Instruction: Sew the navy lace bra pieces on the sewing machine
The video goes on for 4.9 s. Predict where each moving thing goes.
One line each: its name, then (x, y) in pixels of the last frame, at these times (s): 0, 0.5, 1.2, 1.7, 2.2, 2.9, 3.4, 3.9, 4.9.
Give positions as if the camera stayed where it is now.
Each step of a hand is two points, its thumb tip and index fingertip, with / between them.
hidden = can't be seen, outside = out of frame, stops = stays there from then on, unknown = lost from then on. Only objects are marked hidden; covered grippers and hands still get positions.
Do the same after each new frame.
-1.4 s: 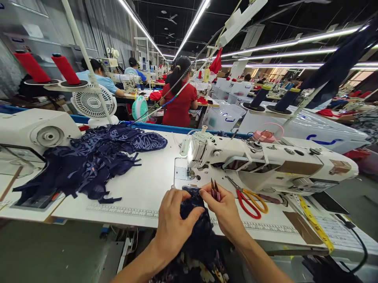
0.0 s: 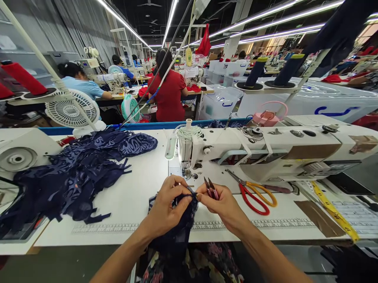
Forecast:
navy lace bra piece: (177, 226) (177, 228) (178, 226) (157, 236) (169, 218) (170, 218) (174, 221) (173, 222) (171, 214)
small thread snips: (211, 189) (209, 190) (203, 196) (187, 202) (198, 180) (195, 182) (191, 193) (199, 184) (193, 195)
left hand: (188, 196)/(193, 198) (188, 196)/(189, 201) (183, 197)/(185, 196) (172, 205)/(175, 208) (182, 187)/(182, 189) (183, 187)/(183, 189) (182, 188)/(184, 191) (181, 188)/(181, 190) (180, 181)/(179, 182)
right hand: (196, 193)/(199, 197) (195, 193)/(197, 198) (190, 196)/(194, 201) (177, 208)/(183, 207) (191, 180)/(191, 187) (186, 183)/(189, 189) (189, 193)/(189, 192) (192, 184)/(194, 187) (198, 191)/(184, 186)

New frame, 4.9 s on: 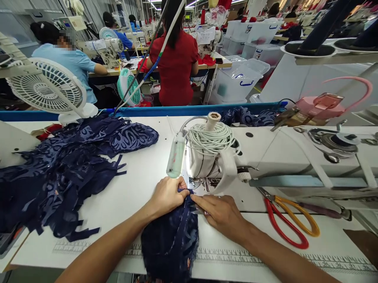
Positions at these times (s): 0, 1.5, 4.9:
navy lace bra piece: (172, 237) (173, 233) (168, 222)
small thread snips: (201, 211) (198, 214) (195, 205)
left hand: (186, 190)/(184, 192) (185, 188)/(187, 190) (185, 178)/(184, 175)
right hand: (209, 206)/(191, 197) (205, 211)/(192, 194) (201, 203)/(192, 185)

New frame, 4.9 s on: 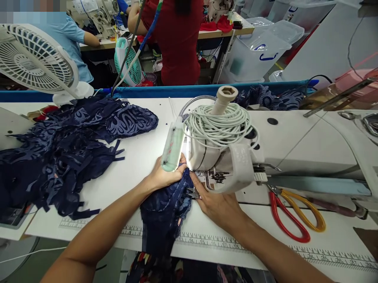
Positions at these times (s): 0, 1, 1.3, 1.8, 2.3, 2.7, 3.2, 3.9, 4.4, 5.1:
navy lace bra piece: (165, 208) (165, 207) (165, 208) (165, 212) (167, 210) (166, 211) (168, 252) outside outside outside
small thread snips: (194, 193) hidden hidden hidden hidden (208, 184) (212, 210) outside (251, 278) (245, 266)
left hand: (185, 167)/(184, 163) (184, 168)/(182, 170) (183, 170)/(182, 171) (186, 170)/(182, 174) (182, 167)/(181, 168) (182, 167)/(182, 168) (176, 208)/(176, 212) (176, 280)/(202, 273) outside/(208, 282) outside/(201, 275)
right hand: (200, 192)/(191, 173) (222, 183)/(215, 187) (223, 183)/(215, 187) (220, 186)/(211, 188) (222, 187)/(215, 193) (217, 184)/(208, 183) (195, 209)/(187, 201) (184, 282)/(198, 280) outside (223, 282)/(214, 252)

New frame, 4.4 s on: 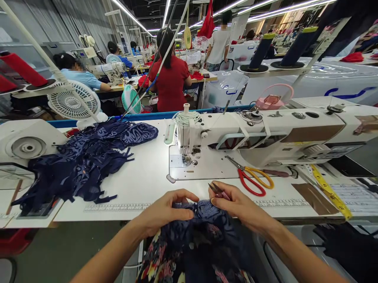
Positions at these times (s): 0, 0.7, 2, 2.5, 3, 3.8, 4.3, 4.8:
navy lace bra piece: (200, 222) (196, 217) stops
small thread snips: (217, 189) (216, 191) (209, 190) (209, 189) (210, 189) (208, 188) stops
left hand: (195, 216)/(197, 202) (195, 199)/(195, 205) (195, 205)/(193, 206) (193, 200)/(190, 203) stops
right hand: (210, 200)/(217, 202) (205, 200)/(202, 194) (196, 203)/(198, 204) (195, 200)/(196, 201) (196, 200)/(197, 199) (196, 200)/(197, 201) stops

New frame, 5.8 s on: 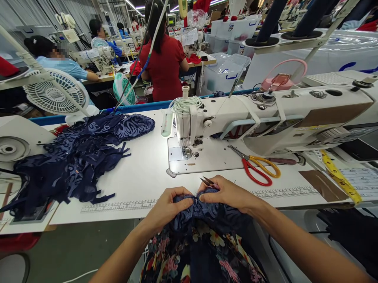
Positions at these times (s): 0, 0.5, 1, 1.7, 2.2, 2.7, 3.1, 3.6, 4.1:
navy lace bra piece: (198, 213) (198, 213) (198, 214) (202, 204) (195, 210) (198, 210) (199, 210) (193, 208) (191, 208)
small thread snips: (209, 183) (209, 183) (208, 183) (224, 182) (233, 187) (215, 177) stops
left hand: (196, 199)/(196, 202) (197, 201)/(197, 204) (195, 200)/(193, 199) (182, 179)/(185, 177) (190, 180)/(187, 183) (187, 183)/(187, 181) (192, 182)/(192, 184) (190, 178)/(192, 182) (193, 178)/(194, 183)
right hand: (200, 198)/(201, 198) (201, 199)/(201, 198) (200, 198)/(202, 198) (204, 183)/(206, 187) (214, 181)/(203, 175) (197, 177)/(203, 184) (199, 175)/(201, 181) (200, 177)/(195, 177) (197, 177)/(202, 183)

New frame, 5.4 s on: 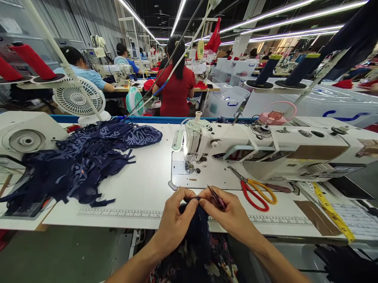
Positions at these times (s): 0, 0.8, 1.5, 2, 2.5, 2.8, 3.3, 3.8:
navy lace bra piece: (198, 226) (201, 230) (137, 174) (164, 158) stops
small thread snips: (216, 198) (219, 201) (188, 184) (210, 177) hidden hidden hidden hidden
left hand: (196, 197)/(196, 204) (197, 202)/(197, 209) (138, 134)/(139, 136) (183, 174)/(182, 177) (176, 179)/(185, 179) (179, 175)/(187, 175) (174, 172)/(189, 173) (182, 170)/(186, 172)
right hand: (201, 198)/(203, 204) (202, 200)/(209, 211) (177, 181)/(175, 180) (208, 176)/(209, 173) (197, 177)/(189, 176) (198, 176)/(191, 175) (198, 176)/(192, 173) (201, 176)/(198, 182)

